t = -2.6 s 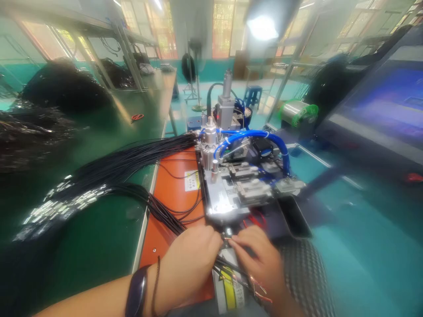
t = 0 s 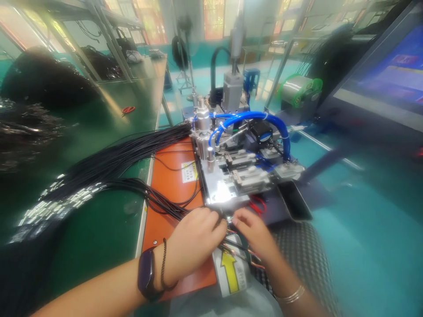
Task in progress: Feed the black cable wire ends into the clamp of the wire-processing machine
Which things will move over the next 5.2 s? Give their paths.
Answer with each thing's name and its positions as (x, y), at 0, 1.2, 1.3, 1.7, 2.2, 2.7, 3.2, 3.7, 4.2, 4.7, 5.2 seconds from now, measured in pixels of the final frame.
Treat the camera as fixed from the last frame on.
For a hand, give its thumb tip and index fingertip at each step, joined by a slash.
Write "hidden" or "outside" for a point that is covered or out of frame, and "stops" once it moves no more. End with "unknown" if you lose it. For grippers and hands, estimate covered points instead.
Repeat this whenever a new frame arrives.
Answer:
left hand: (218, 229)/(223, 225) (206, 225)/(210, 224) (208, 227)/(212, 225) (210, 231)/(215, 227) (206, 237)/(212, 233) (205, 250)/(212, 224) (201, 242)/(207, 237) (193, 228)/(206, 216) (211, 237)/(218, 233) (213, 234)/(215, 236) (215, 235)/(216, 238)
right hand: (233, 218)/(234, 223) (233, 215)/(230, 216) (234, 216)/(227, 212) (234, 216)/(230, 218) (232, 213)/(232, 220) (236, 213)/(235, 218) (232, 252)/(223, 246) (226, 236)/(220, 238) (239, 229)/(233, 230) (236, 229)/(232, 228) (230, 227)/(223, 232)

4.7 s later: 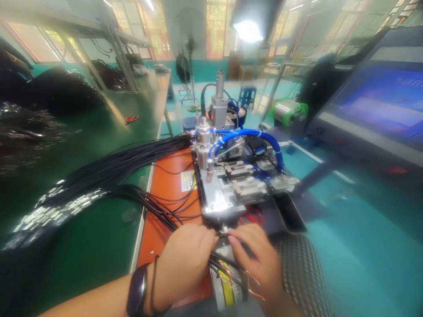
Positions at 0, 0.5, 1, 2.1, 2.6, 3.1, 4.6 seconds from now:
left hand: (211, 243)/(213, 246) (213, 245)/(213, 248) (218, 240)/(226, 231) (212, 241)/(227, 230) (213, 241)/(220, 234) (201, 256)/(207, 247) (212, 237)/(218, 233)
right hand: (233, 239)/(229, 238) (227, 237)/(221, 242) (231, 230)/(230, 237) (230, 224)/(229, 232) (229, 224)/(226, 226) (233, 225)/(233, 224) (231, 234)/(226, 235)

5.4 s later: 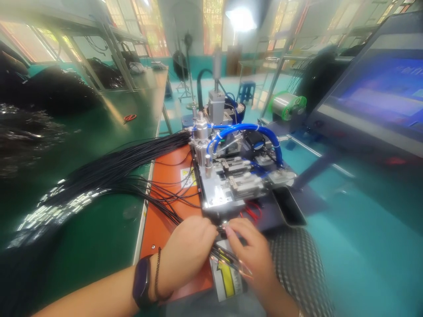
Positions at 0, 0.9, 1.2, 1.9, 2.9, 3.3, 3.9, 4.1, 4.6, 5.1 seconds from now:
bunch of black cables: (153, 202) (155, 200) (154, 201) (155, 201) (155, 204) (155, 204) (154, 194) (154, 193) stops
left hand: (212, 235)/(213, 239) (214, 236)/(226, 227) (213, 236)/(226, 226) (210, 237)/(225, 226) (208, 239)/(215, 237) (205, 265)/(210, 231) (192, 230)/(204, 224) (184, 223)/(189, 219) (183, 223)/(192, 223) (175, 210)/(173, 208)
right hand: (228, 228)/(223, 234) (230, 226)/(228, 229) (230, 225)/(231, 230) (230, 224)/(232, 230) (228, 218)/(227, 222) (235, 220)/(234, 220) (225, 247)/(213, 243) (225, 246)/(214, 242) (222, 240)/(214, 227) (223, 246)/(214, 243)

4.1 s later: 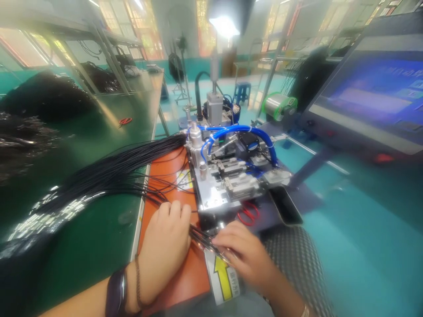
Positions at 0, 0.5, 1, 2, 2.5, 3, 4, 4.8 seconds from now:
bunch of black cables: (149, 197) (149, 197) (146, 197) (150, 204) stops
left hand: (180, 226)/(186, 222) (179, 227)/(189, 227) (171, 214)/(169, 212) (207, 235)/(212, 236) (207, 234)/(212, 235) (204, 234)/(207, 239) (203, 234)/(202, 240) (208, 238)/(218, 229)
right hand: (221, 248)/(210, 245) (219, 242)/(211, 230) (218, 249)/(210, 245) (224, 237)/(219, 236) (226, 229)/(224, 231) (226, 230)/(223, 233) (220, 235)/(215, 240) (226, 225)/(226, 234)

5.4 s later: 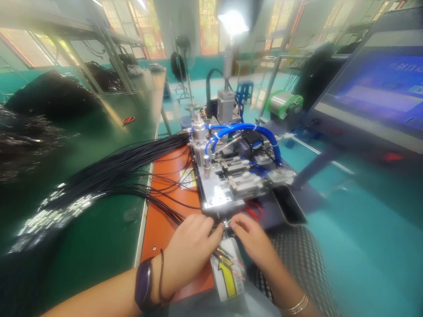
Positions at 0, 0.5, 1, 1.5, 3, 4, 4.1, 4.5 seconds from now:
left hand: (213, 236)/(223, 227) (213, 235)/(223, 227) (214, 236)/(222, 228) (214, 237)/(224, 226) (208, 239)/(215, 234) (207, 261)/(212, 230) (206, 256)/(211, 235) (201, 248)/(207, 244)
right hand: (231, 223)/(231, 229) (231, 224)/(233, 230) (230, 222)/(232, 229) (230, 219)/(227, 222) (230, 216)/(229, 222) (235, 230)/(231, 221) (233, 262)/(219, 257) (231, 271)/(215, 269)

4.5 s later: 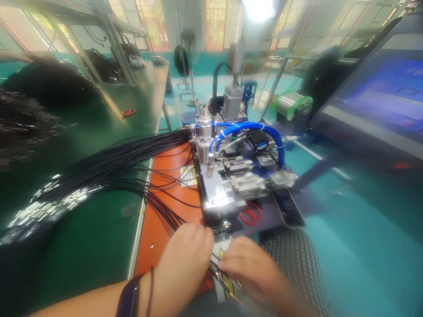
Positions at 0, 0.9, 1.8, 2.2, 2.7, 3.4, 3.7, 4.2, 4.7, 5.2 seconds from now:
bunch of black cables: (153, 203) (156, 199) (155, 198) (156, 196) (157, 194) (157, 195) (158, 196) (155, 196) (156, 195) (152, 197)
left hand: (200, 247)/(206, 243) (207, 245)/(222, 241) (212, 234)/(211, 243) (207, 236)/(210, 246) (215, 234)/(227, 227) (211, 237)/(226, 227) (212, 235)/(228, 225) (215, 239)/(227, 230) (202, 242)/(208, 246) (197, 247)/(203, 245)
right hand: (231, 273)/(215, 270) (231, 238)/(230, 236) (232, 233)/(228, 233) (229, 233)/(220, 234) (231, 227)/(230, 233) (231, 224)/(233, 229) (231, 220)/(230, 226) (230, 220)/(225, 217) (229, 219)/(230, 227) (230, 276)/(216, 279)

